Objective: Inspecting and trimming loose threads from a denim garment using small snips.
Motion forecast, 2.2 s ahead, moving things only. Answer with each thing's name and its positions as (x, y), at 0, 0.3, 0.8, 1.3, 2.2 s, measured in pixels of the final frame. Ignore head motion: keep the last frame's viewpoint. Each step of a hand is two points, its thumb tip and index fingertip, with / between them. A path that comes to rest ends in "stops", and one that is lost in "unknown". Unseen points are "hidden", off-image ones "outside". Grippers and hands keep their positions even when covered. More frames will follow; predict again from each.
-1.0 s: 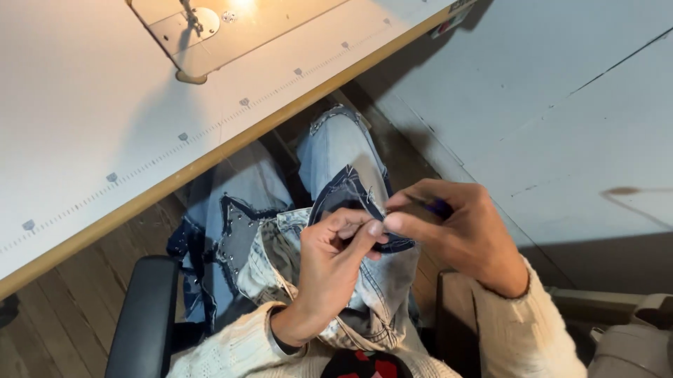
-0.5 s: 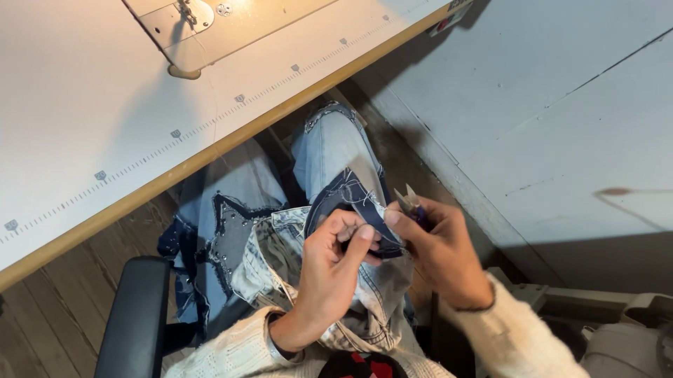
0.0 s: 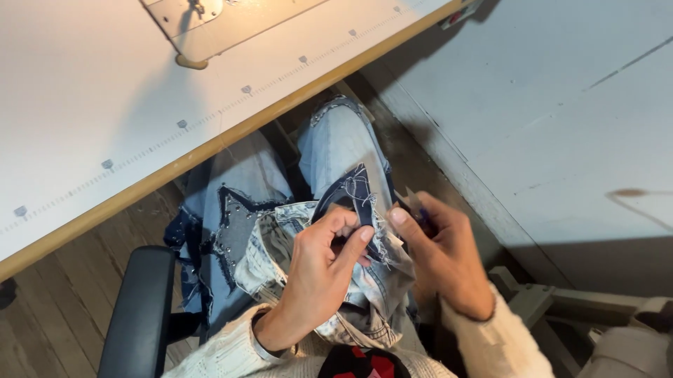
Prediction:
small blue thread snips: (415, 211) (401, 222) (403, 213) (386, 220) (388, 224)
left hand: (372, 234)/(369, 238) (386, 239)/(378, 249) (372, 227)/(379, 238) (358, 235)/(362, 238) (359, 238)/(360, 245)
right hand: (394, 218)/(391, 223) (385, 241)/(396, 251) (388, 236)/(382, 244) (373, 237)/(359, 216) (371, 234)/(361, 225)

